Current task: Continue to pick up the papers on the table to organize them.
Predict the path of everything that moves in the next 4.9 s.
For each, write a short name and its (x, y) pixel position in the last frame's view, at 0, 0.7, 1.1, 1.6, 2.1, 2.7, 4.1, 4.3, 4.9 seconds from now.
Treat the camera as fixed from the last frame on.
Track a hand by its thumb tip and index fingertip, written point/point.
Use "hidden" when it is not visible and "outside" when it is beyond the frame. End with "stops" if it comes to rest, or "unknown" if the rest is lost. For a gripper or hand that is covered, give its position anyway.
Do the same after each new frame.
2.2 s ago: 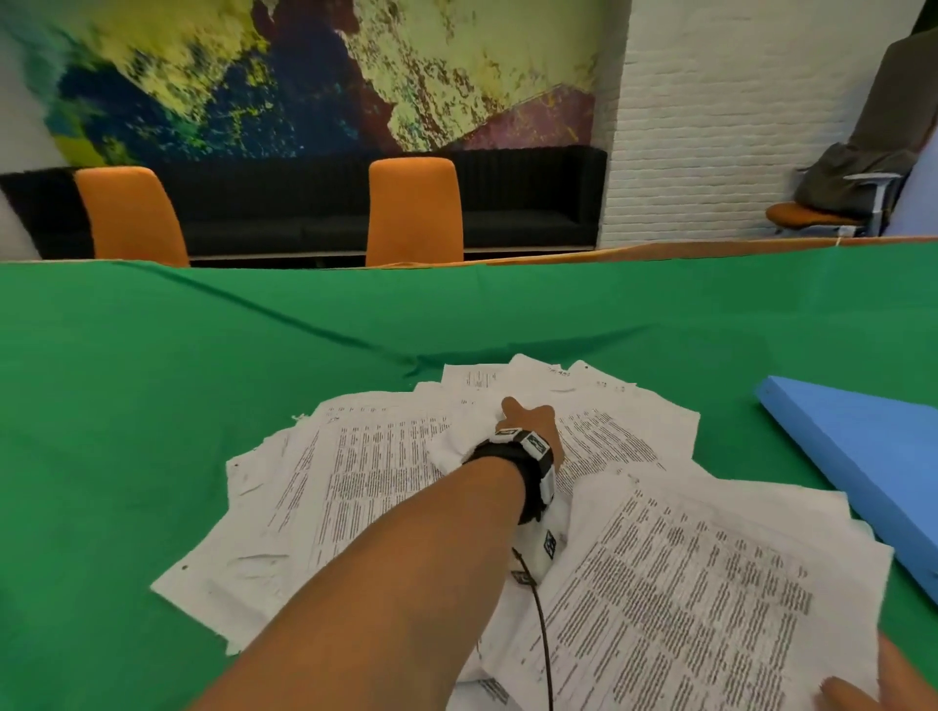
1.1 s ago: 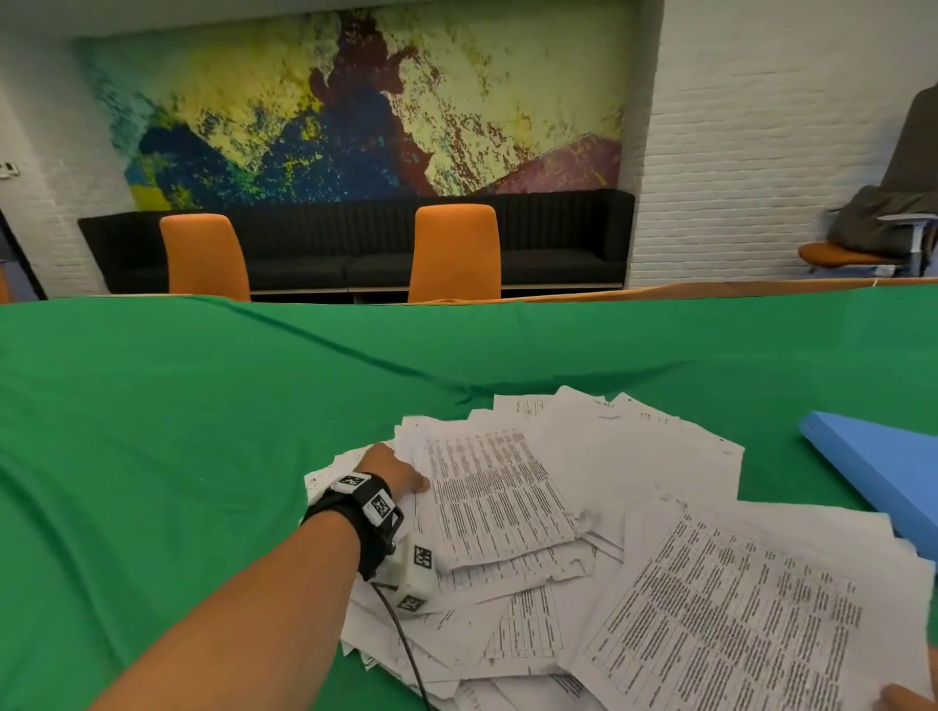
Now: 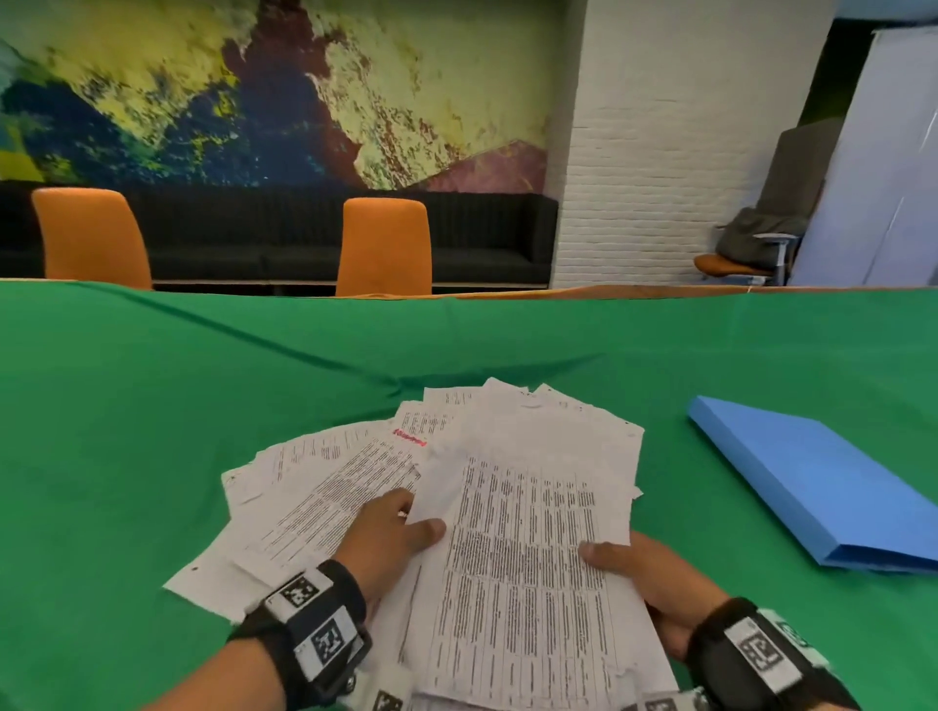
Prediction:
thick stack of printed papers: (525, 572) (499, 415) (488, 495) (474, 492) (474, 488) (465, 483) (468, 420) (491, 491) (603, 541)
left hand: (450, 522)/(428, 526) (415, 394)/(413, 367) (419, 467)/(367, 414) (421, 453)/(378, 403) (423, 392)/(347, 278) (377, 392)/(369, 359) (405, 404)/(365, 383) (420, 485)/(368, 431) (417, 511)/(415, 510)
right hand: (579, 547)/(564, 537) (574, 402)/(565, 370) (540, 486)/(551, 448) (547, 468)/(558, 426) (538, 458)/(555, 419) (549, 454)/(562, 420) (545, 438)/(542, 417) (537, 526)/(540, 472) (657, 547)/(641, 537)

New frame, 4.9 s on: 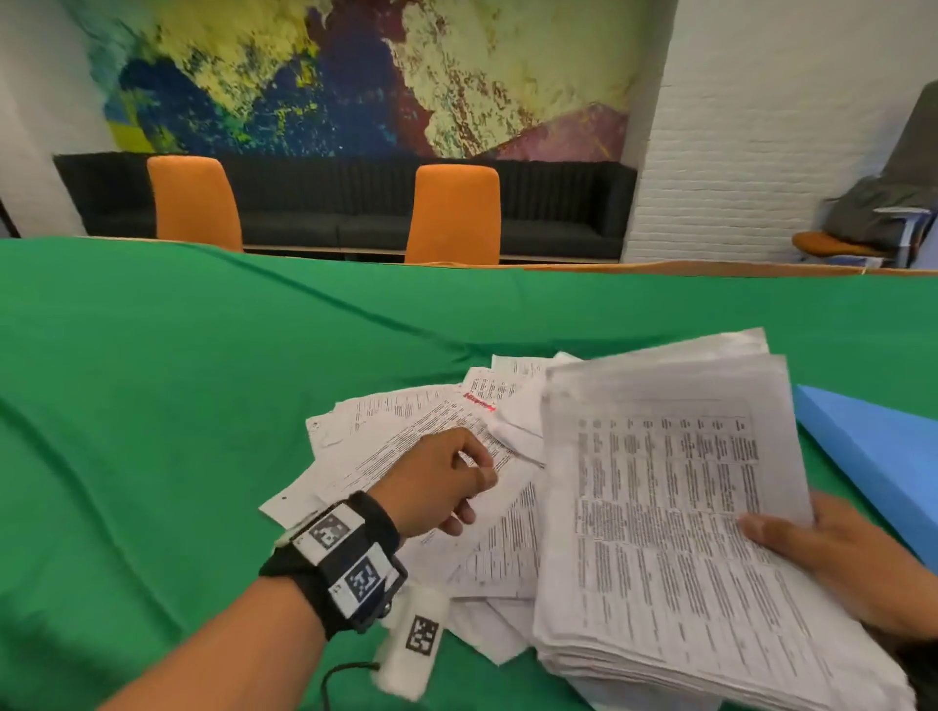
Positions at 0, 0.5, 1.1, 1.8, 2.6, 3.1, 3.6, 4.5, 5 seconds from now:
thick stack of printed papers: (682, 520) (730, 580) (729, 575) (665, 553) (703, 570) (641, 562) hidden hidden hidden
printed sheets with red heading: (440, 447) (442, 489) (464, 483) (423, 315) (578, 510) (615, 548) hidden hidden hidden
left hand: (491, 469)/(487, 467) (401, 462)/(380, 454) (436, 462)/(422, 481) (355, 352)/(397, 332) (505, 516)/(528, 496) (550, 551)/(569, 489) unknown
right hand: (744, 532)/(726, 521) (791, 601)/(788, 584) (781, 594)/(778, 583) (735, 562)/(716, 547) (702, 576)/(679, 553) (700, 540)/(676, 545) unknown

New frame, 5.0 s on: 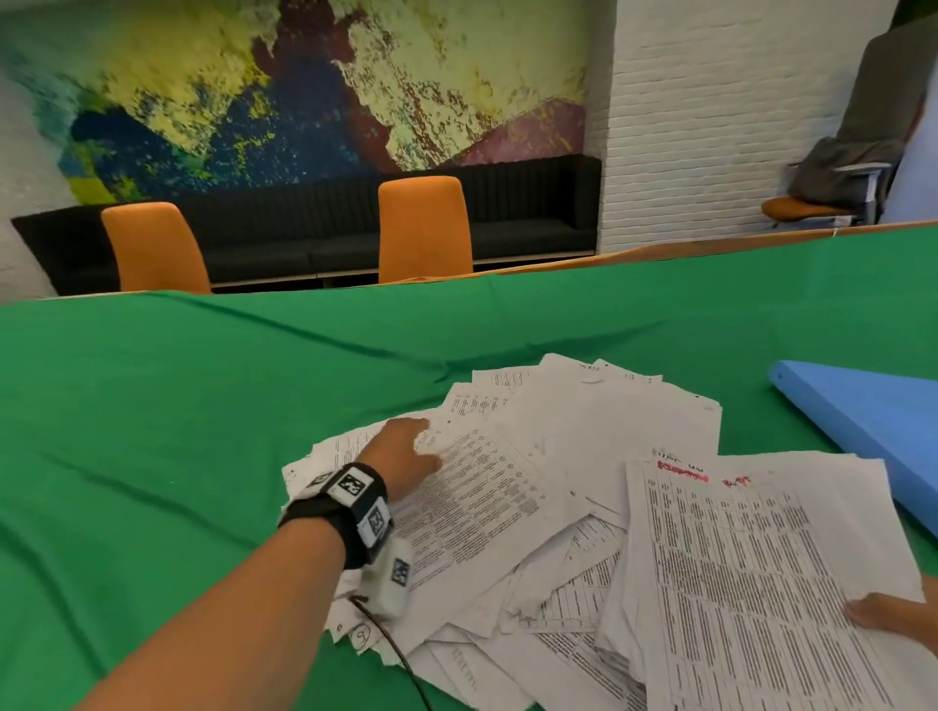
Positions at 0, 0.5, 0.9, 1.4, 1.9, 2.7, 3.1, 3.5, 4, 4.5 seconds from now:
thick stack of printed papers: hidden hidden (659, 530) (572, 576) (588, 568) (569, 479) (575, 467) (580, 419) (583, 405) (585, 435)
printed sheets with torn edge: hidden hidden (306, 378) (521, 572) (580, 564) hidden hidden hidden hidden hidden

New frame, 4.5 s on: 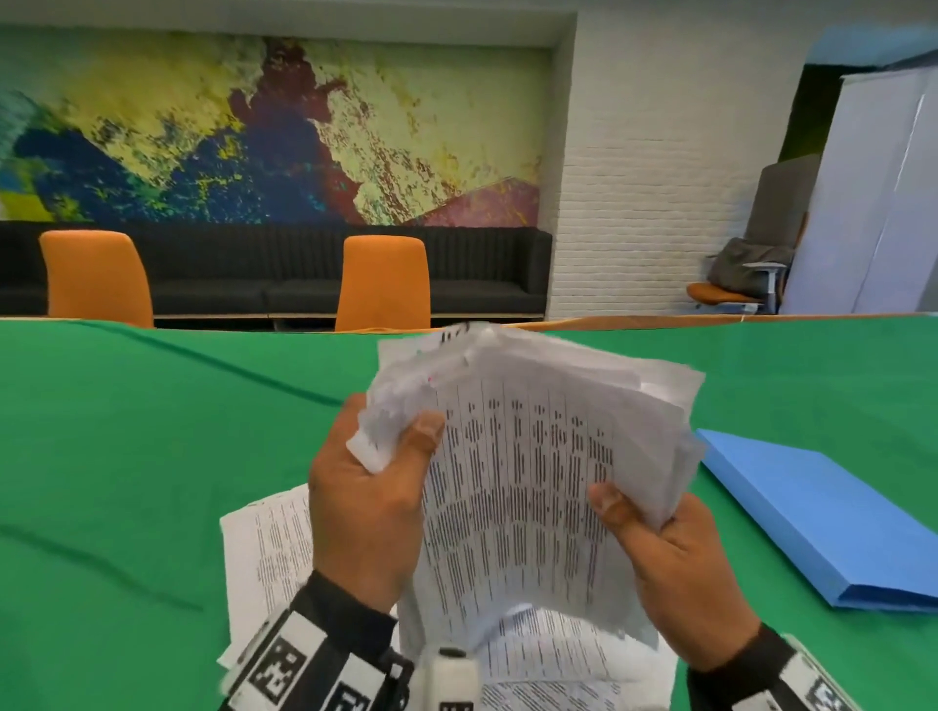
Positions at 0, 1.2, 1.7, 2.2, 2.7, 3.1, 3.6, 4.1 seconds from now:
thick stack of printed papers: (528, 491) (697, 600) (694, 611) (695, 609) hidden hidden hidden hidden
small bunch of printed sheets: hidden (418, 547) (431, 549) (326, 628) hidden hidden hidden hidden
left hand: (437, 412)/(424, 408) (362, 533)/(334, 491) (393, 547)/(335, 501) (246, 679)/(264, 633) unknown
right hand: (594, 493)/(578, 486) (735, 609)/(738, 600) (744, 616)/(738, 603) (745, 622)/(744, 608) unknown

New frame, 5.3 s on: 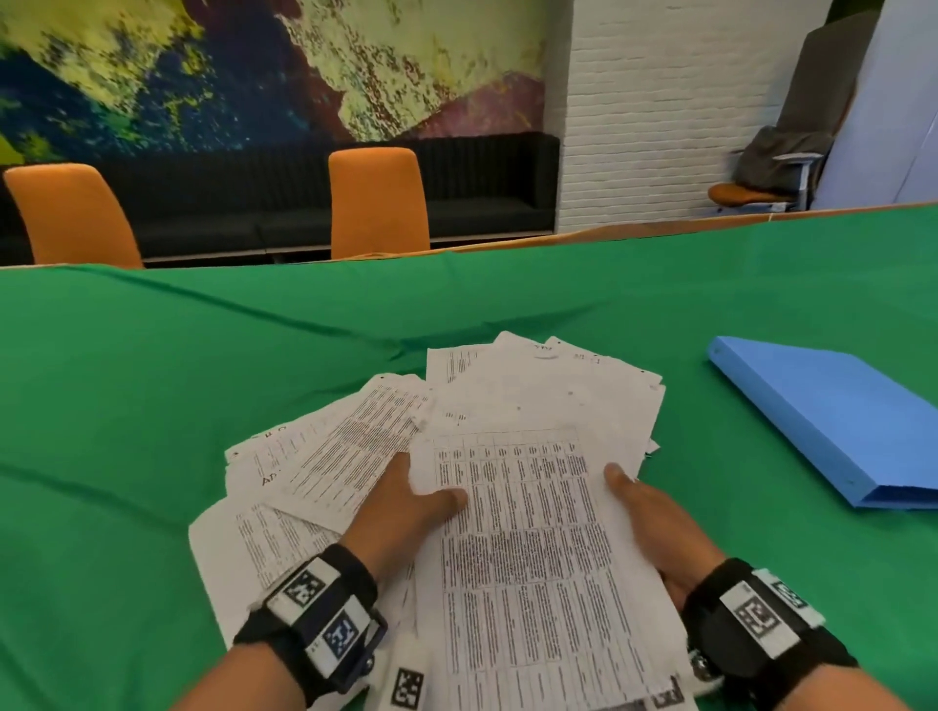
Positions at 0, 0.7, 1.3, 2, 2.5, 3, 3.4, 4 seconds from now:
thick stack of printed papers: (542, 564) (545, 518) (555, 553) (556, 555) (559, 552) (560, 550) (561, 549) (555, 540)
small bunch of printed sheets: (528, 557) (531, 513) hidden hidden hidden hidden hidden hidden
loose bunch of printed sheets: (264, 564) (264, 564) (264, 564) (243, 603) (290, 556) (176, 402) (306, 484) (231, 399)
left hand: (464, 485)/(448, 464) (448, 461)/(445, 458) (339, 445)/(298, 428) (219, 629)/(228, 622) (246, 544)/(214, 542) (132, 428)/(140, 431) (261, 484)/(262, 497) (176, 382)/(173, 394)
right hand: (610, 464)/(579, 490) (595, 513)/(570, 486) (579, 510)/(589, 513) (600, 516)/(593, 516) (608, 525)/(598, 523) stops

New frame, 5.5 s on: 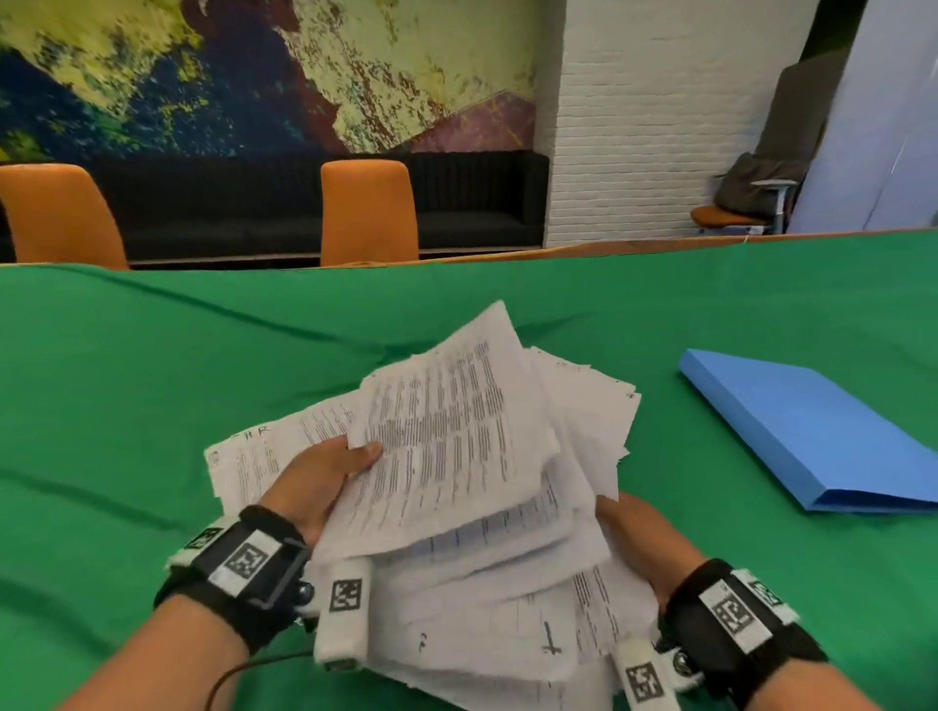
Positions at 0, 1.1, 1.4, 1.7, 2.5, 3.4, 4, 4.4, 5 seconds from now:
thick stack of printed papers: (535, 594) (528, 539) (513, 527) (517, 520) (518, 541) (511, 525) (515, 540) (513, 541) (518, 552)
loose bunch of printed sheets: (440, 437) (513, 514) (505, 512) (509, 507) hidden hidden hidden hidden hidden
sheet headed "Task List": (476, 623) (281, 644) (194, 553) (222, 475) (512, 533) (507, 510) (508, 525) (505, 534) (515, 536)
left hand: (380, 445)/(388, 456) (186, 612)/(192, 602) (40, 523)/(65, 505) (82, 426)/(119, 407) (428, 533)/(407, 492) (402, 499)/(389, 529) (430, 598)/(391, 594) (411, 615)/(392, 601) (476, 491)/(458, 446)
right hand: (570, 492)/(559, 500) (574, 523)/(565, 519) (560, 541)/(563, 522) (570, 527)/(560, 520) (568, 518)/(554, 500) (562, 519)/(554, 500) (568, 517)/(559, 500) stops

